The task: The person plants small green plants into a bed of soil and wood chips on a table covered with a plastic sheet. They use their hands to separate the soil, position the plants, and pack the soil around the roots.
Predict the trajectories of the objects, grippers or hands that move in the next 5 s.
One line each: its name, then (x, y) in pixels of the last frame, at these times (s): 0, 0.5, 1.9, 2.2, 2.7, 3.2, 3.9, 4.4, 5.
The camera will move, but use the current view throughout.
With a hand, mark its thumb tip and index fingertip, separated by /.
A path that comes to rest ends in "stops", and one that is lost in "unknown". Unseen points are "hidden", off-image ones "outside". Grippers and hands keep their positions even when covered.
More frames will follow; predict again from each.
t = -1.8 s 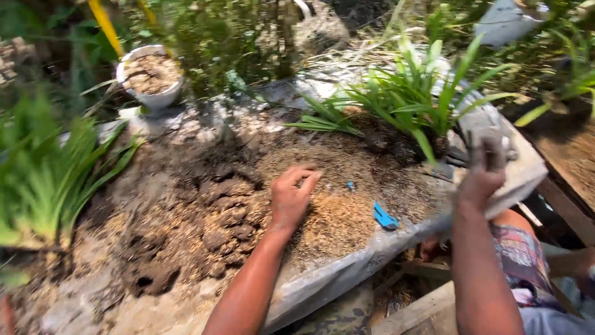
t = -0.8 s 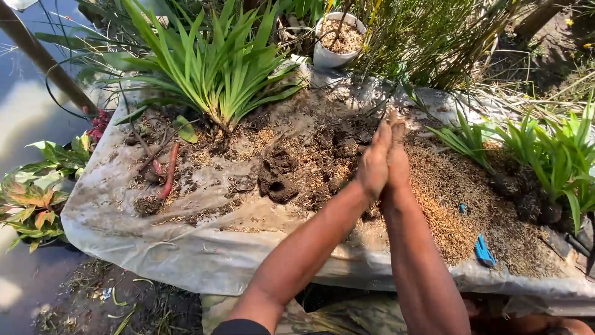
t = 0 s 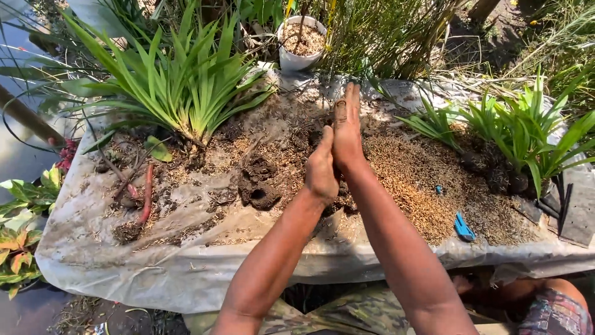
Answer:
left hand: (327, 128)/(343, 118) (310, 104)/(292, 95) (302, 123)/(323, 119) (326, 151)/(328, 134) (320, 153)/(319, 144) (275, 120)/(302, 115) (337, 168)/(340, 152) (335, 167)/(336, 163) (296, 125)/(312, 121)
right hand: (341, 104)/(348, 86) (343, 112)/(351, 101) (347, 134)/(340, 151) (349, 138)/(327, 138) (341, 159)/(350, 124) (339, 157)/(324, 140) (376, 137)/(341, 125) (368, 142)/(338, 130) (311, 164)/(305, 142)

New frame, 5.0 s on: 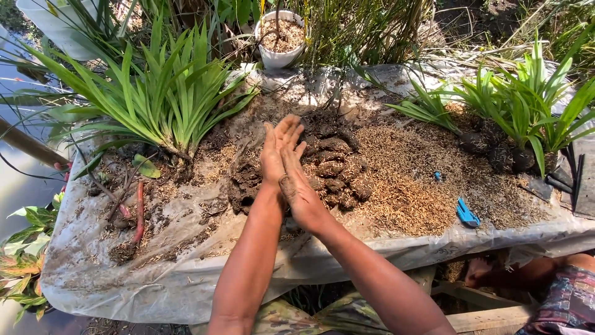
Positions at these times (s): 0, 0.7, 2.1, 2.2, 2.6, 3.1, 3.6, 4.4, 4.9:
fan-shaped bunch of green seedlings: (149, 102) (149, 102) (149, 102) (149, 102) (149, 102) (149, 102) (149, 102) (140, 108) (42, 109)
oval green leaf on a dark stem: (146, 167) (146, 167) (146, 167) (146, 167) (146, 167) (125, 154) (152, 167) (195, 189) (195, 189)
left hand: (272, 126)/(291, 119) (280, 143)/(280, 115) (177, 183)/(174, 179) (148, 179)/(144, 175) (130, 193)/(123, 190) (126, 189)/(120, 189) (178, 147)/(158, 154) (180, 141)/(166, 155) (95, 145)/(89, 141)
right hand: (289, 166)/(284, 143) (276, 192)/(272, 160) (254, 229)/(242, 209) (254, 228)/(242, 208) (253, 227)/(244, 209) (254, 227)/(245, 209) (254, 227)/(247, 207) stops

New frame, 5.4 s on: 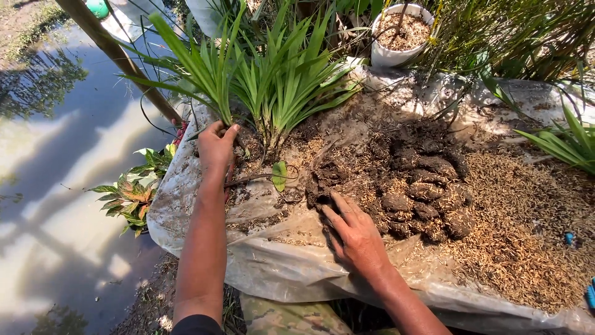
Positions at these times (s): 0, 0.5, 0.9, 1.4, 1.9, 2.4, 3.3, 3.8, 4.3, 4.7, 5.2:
fan-shaped bunch of green seedlings: (214, 86) (220, 97) (169, 72) (263, 83) (227, 100) (215, 102) (222, 104) stops
short brown stick: hidden hidden hidden hidden hidden hidden hidden hidden hidden (305, 144) (201, 159)
left hand: (238, 129)/(235, 127) (243, 137)/(231, 137) (204, 105)/(201, 109) (271, 127)/(264, 114) (241, 135)/(240, 138) (242, 137)/(229, 140) (244, 133)/(227, 130) (320, 131)/(305, 135) (311, 134)/(303, 142) (290, 162)/(284, 155) (199, 172)/(189, 172)

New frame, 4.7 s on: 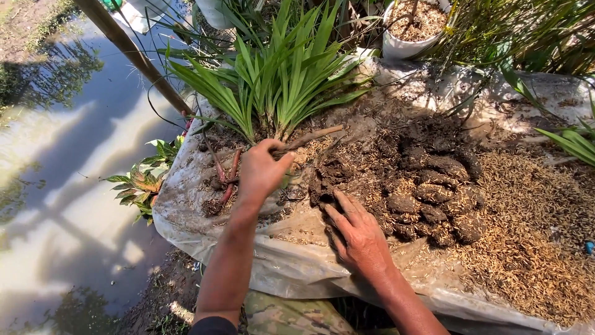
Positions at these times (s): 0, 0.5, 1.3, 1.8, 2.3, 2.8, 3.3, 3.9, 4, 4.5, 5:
single green strap-leaf seedling: hidden hidden hidden (266, 86) (295, 156) (328, 171) (359, 171) (330, 181) (328, 182) (338, 203) (337, 206)
short brown stick: (307, 140) (204, 153) hidden hidden hidden hidden hidden hidden hidden hidden hidden
left hand: (290, 158)/(285, 150) (201, 166)/(192, 166) (271, 131)/(265, 136) (271, 139)/(269, 145) (298, 231)/(297, 229) (328, 243)/(321, 233) (335, 224)/(338, 201) (329, 212)/(334, 217) (326, 212)/(334, 212) (335, 230)/(342, 235) (341, 241)/(349, 245)
right hand: (329, 229)/(325, 203) (329, 230)/(324, 203) (326, 229)/(323, 201) (328, 230)/(326, 202) (335, 226)/(330, 210) (332, 228)/(327, 217) (351, 226)/(344, 213) (361, 229)/(357, 222) (376, 229)/(375, 211) (354, 213)/(350, 202) (379, 178)/(373, 178)

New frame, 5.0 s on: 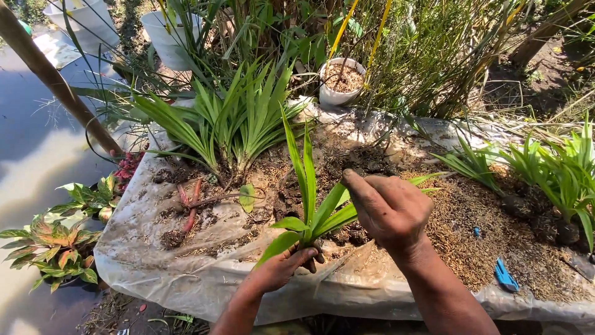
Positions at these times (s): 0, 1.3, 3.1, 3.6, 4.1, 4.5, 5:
single green strap-leaf seedling: (311, 212) (265, 129) (268, 131) (270, 131) (271, 130) (273, 130) (281, 139)
left hand: (312, 250)/(317, 254) (278, 158)/(279, 156) (275, 159)/(279, 160) (275, 159)/(279, 160) (275, 160)/(279, 159) (279, 158)/(277, 168) (285, 166)/(287, 172)
right hand: (350, 178)/(349, 175) (306, 237)/(302, 214) unknown

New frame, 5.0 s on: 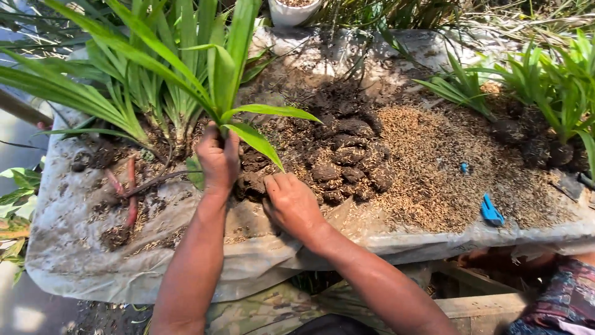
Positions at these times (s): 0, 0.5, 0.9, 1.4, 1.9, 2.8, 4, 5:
single green strap-leaf seedling: (218, 93) (260, 109) (255, 106) (240, 100) (214, 89) (218, 90) (219, 44) (233, 53)
clump of dark wet soil: (255, 186) (261, 189) (264, 190) (289, 169) (312, 173) (304, 173) (426, 90) (359, 95)
left hand: (231, 128)/(235, 135) (253, 139)/(254, 141) (250, 140)/(252, 138) (238, 134)/(239, 136) (225, 127)/(227, 136) (227, 126)/(227, 136) (247, 89)/(254, 96) (254, 91)/(259, 102)
right hand: (265, 204)/(268, 183) (265, 204)/(265, 186) (265, 201)/(264, 185) (283, 173)/(285, 162) (312, 153)/(303, 149) (306, 141)/(300, 158) (438, 59)/(416, 74) (360, 67)/(356, 66)

